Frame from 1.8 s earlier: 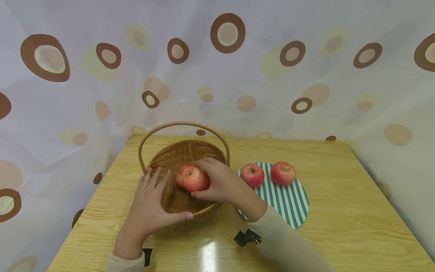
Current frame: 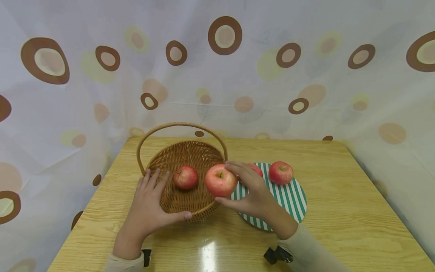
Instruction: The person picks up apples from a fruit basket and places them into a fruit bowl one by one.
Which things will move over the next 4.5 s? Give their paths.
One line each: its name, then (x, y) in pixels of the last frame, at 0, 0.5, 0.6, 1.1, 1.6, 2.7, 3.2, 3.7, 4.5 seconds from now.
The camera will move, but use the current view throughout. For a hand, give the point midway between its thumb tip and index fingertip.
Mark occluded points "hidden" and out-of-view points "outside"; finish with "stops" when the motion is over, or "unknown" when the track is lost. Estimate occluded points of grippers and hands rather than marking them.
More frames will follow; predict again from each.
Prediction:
large red-orange apple: (221, 181) (231, 183) (233, 183) (242, 186) (257, 187) (279, 192) (283, 193) stops
right hand: (225, 181) (238, 181) (240, 182) (249, 186) (261, 187) (281, 191) (284, 193) stops

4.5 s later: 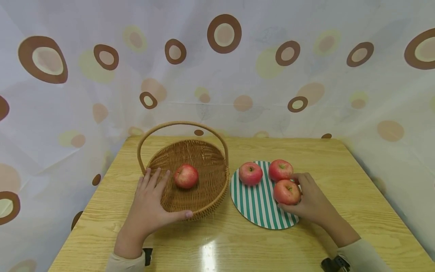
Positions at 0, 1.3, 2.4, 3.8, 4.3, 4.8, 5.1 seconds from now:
right hand: (286, 189) (269, 187) (251, 181) (220, 182) (206, 180) (199, 179) (195, 179)

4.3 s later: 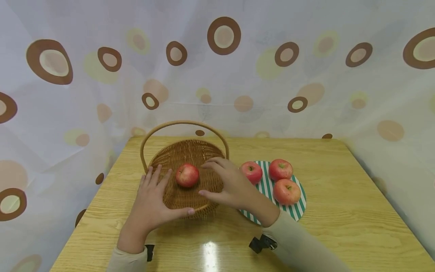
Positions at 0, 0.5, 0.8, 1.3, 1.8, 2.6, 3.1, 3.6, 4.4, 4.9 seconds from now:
right hand: (206, 178) (199, 178) (196, 177) (191, 176) (187, 174) (187, 173) (188, 173) (193, 176) stops

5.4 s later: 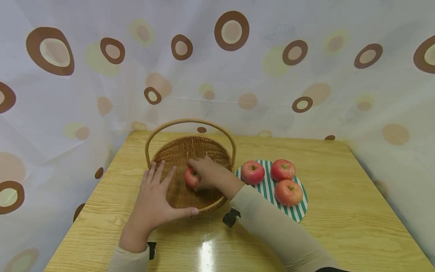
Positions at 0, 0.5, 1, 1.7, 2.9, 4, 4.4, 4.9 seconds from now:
red apple: (194, 178) (194, 182) (194, 184) (197, 178) (213, 174) (242, 173) (249, 179) (255, 189)
right hand: (197, 177) (199, 181) (199, 184) (200, 178) (214, 174) (241, 173) (248, 177) (253, 186)

